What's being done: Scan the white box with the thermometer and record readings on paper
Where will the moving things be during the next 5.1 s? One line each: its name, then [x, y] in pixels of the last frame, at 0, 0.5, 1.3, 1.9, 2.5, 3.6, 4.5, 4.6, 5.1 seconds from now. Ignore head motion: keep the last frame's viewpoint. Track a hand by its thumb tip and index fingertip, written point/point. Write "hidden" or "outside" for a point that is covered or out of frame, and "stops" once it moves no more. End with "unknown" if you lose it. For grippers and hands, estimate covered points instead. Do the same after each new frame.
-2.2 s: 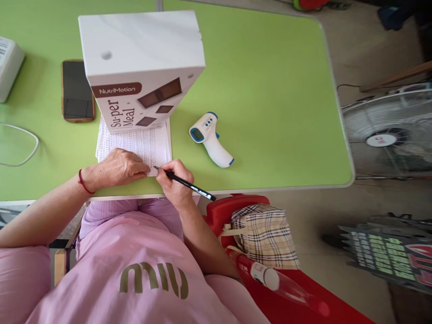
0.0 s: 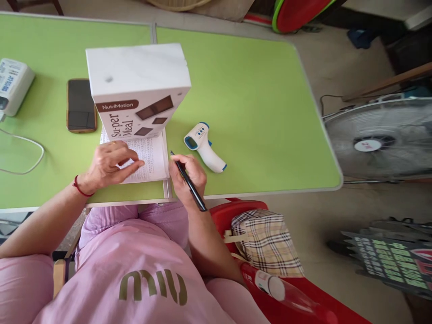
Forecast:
white NutriMotion Super Meal box: [137, 93] [139, 106] [142, 122] [143, 123] [142, 124] [142, 126] [143, 124] [144, 124] [121, 82]
white and blue infrared thermometer: [204, 148] [204, 148] [196, 143] [163, 184] [154, 176] [155, 177] [154, 175] [156, 175] [180, 162]
black pen: [189, 183] [173, 163] [171, 173] stops
right hand: [172, 164]/[168, 160] [176, 152]/[160, 142] [192, 155]/[202, 140] [154, 198]/[149, 194] [149, 183]/[144, 187] [148, 187]/[143, 187] [147, 186]/[144, 186] [148, 186]/[145, 186] [169, 176]/[165, 170]

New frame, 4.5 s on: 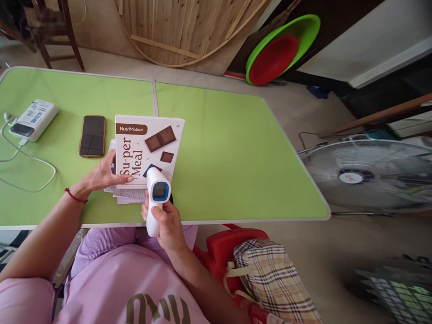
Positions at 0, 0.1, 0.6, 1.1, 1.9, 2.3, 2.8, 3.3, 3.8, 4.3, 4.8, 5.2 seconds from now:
white NutriMotion Super Meal box: [148, 153] [148, 153] [133, 124] [136, 126] [142, 130] stops
white and blue infrared thermometer: [157, 197] [158, 198] [179, 186] [195, 168] [197, 174] stops
black pen: [171, 197] [171, 197] [171, 197] [171, 197] [181, 192] [172, 204] [184, 207] [179, 205] [177, 205] [180, 204] stops
left hand: [134, 180]/[128, 156] [135, 180]/[127, 157] [131, 167]/[120, 144] unknown
right hand: [150, 208]/[146, 208] [150, 207]/[147, 208] [170, 199]/[166, 194] [193, 177]/[199, 172] [182, 190]/[180, 179] [181, 197]/[164, 190] [169, 196]/[168, 194] [159, 197]/[160, 200] stops

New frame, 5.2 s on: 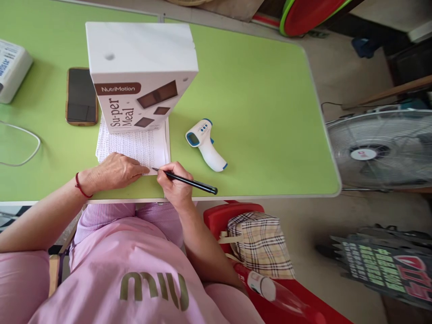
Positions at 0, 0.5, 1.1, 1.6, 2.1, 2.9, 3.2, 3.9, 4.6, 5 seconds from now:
white NutriMotion Super Meal box: [140, 76] [140, 76] [140, 76] [140, 76] [140, 76] [140, 76] [132, 87] [138, 107] stops
white and blue infrared thermometer: [205, 145] [205, 145] [205, 145] [205, 145] [205, 145] [205, 145] [205, 145] [210, 144] [155, 164] [155, 164]
black pen: [186, 180] [186, 181] [188, 179] [189, 180] [187, 179] [176, 162] [178, 156] stops
left hand: [140, 171]/[145, 172] [140, 171]/[145, 171] [139, 172]/[145, 171] [139, 171]/[145, 171] [139, 171]/[145, 171] [107, 117]/[82, 106] [120, 126]/[91, 86] [129, 132]/[112, 118] [128, 133]/[118, 122] [128, 135]/[119, 121]
right hand: [160, 171]/[160, 175] [160, 171]/[161, 176] [160, 170]/[161, 174] [161, 170]/[163, 173] [161, 171]/[163, 175] [180, 151]/[167, 139] [183, 150]/[173, 138] [196, 156]/[193, 150] [148, 169]/[145, 171] [150, 170]/[144, 173]

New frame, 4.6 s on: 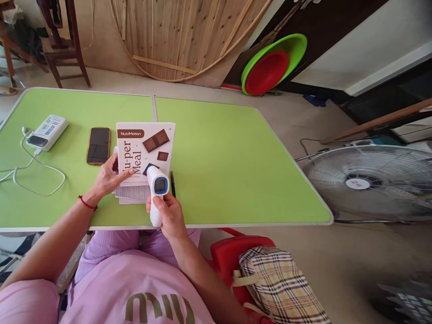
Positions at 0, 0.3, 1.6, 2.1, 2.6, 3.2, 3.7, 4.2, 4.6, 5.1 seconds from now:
white NutriMotion Super Meal box: [144, 154] [145, 154] [143, 154] [144, 153] [145, 153] [145, 153] [142, 141] [136, 137] [138, 134] [138, 134]
white and blue infrared thermometer: [157, 193] [156, 193] [155, 192] [156, 191] [156, 192] [156, 191] [155, 188] [197, 173] [197, 178] [197, 178]
black pen: [173, 185] [173, 185] [173, 185] [173, 185] [173, 185] [173, 185] [173, 185] [173, 185] [173, 185] [178, 194]
left hand: [136, 169]/[129, 161] [137, 171]/[129, 161] [135, 174]/[126, 159] [136, 174]/[125, 159] [136, 174]/[124, 158] [137, 174]/[127, 156] [133, 169]/[121, 145] [127, 161]/[106, 136] [139, 180]/[137, 178] [149, 198]/[149, 190]
right hand: [152, 197]/[150, 199] [153, 197]/[149, 200] [151, 198]/[147, 200] [152, 198]/[149, 199] [151, 200]/[148, 201] [152, 200]/[148, 201] [151, 199]/[152, 191] [195, 179]/[205, 176] [173, 186]/[177, 181] [177, 197]/[179, 186]

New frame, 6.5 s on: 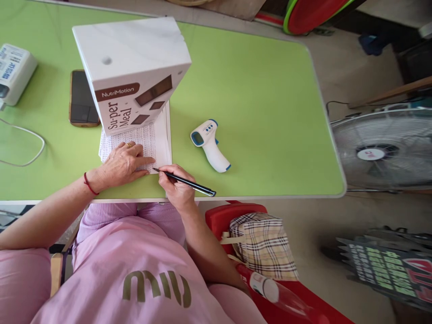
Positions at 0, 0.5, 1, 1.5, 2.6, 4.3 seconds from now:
black pen: [185, 181] [186, 180] [187, 180] [187, 180] [193, 180] [176, 155]
left hand: [148, 171]/[151, 161] [148, 171]/[151, 161] [148, 171]/[152, 161] [147, 170]/[152, 161] [148, 170]/[152, 161] [128, 126]/[99, 89]
right hand: [161, 172]/[157, 174] [162, 171]/[158, 173] [162, 172]/[159, 173] [162, 171]/[159, 173] [166, 171]/[163, 173] [196, 142]/[189, 130]

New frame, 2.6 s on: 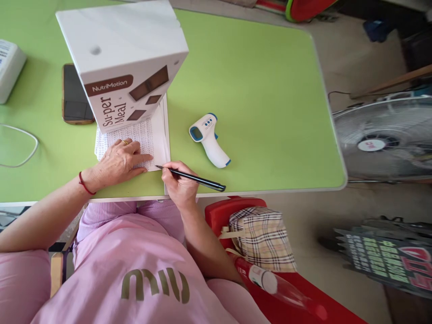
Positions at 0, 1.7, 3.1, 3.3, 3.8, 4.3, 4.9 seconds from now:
white NutriMotion Super Meal box: [123, 65] [122, 73] [149, 121] stops
white and blue infrared thermometer: [208, 140] [208, 140] [162, 178] stops
black pen: [191, 177] [174, 151] stops
left hand: [145, 167]/[149, 158] [123, 123]/[91, 85] [135, 142]/[119, 119] [135, 141]/[125, 123] [135, 141]/[127, 122] [136, 141]/[127, 121] [135, 143]/[123, 123]
right hand: [164, 169]/[161, 170] [194, 138]/[187, 125] [151, 193]/[150, 185] stops

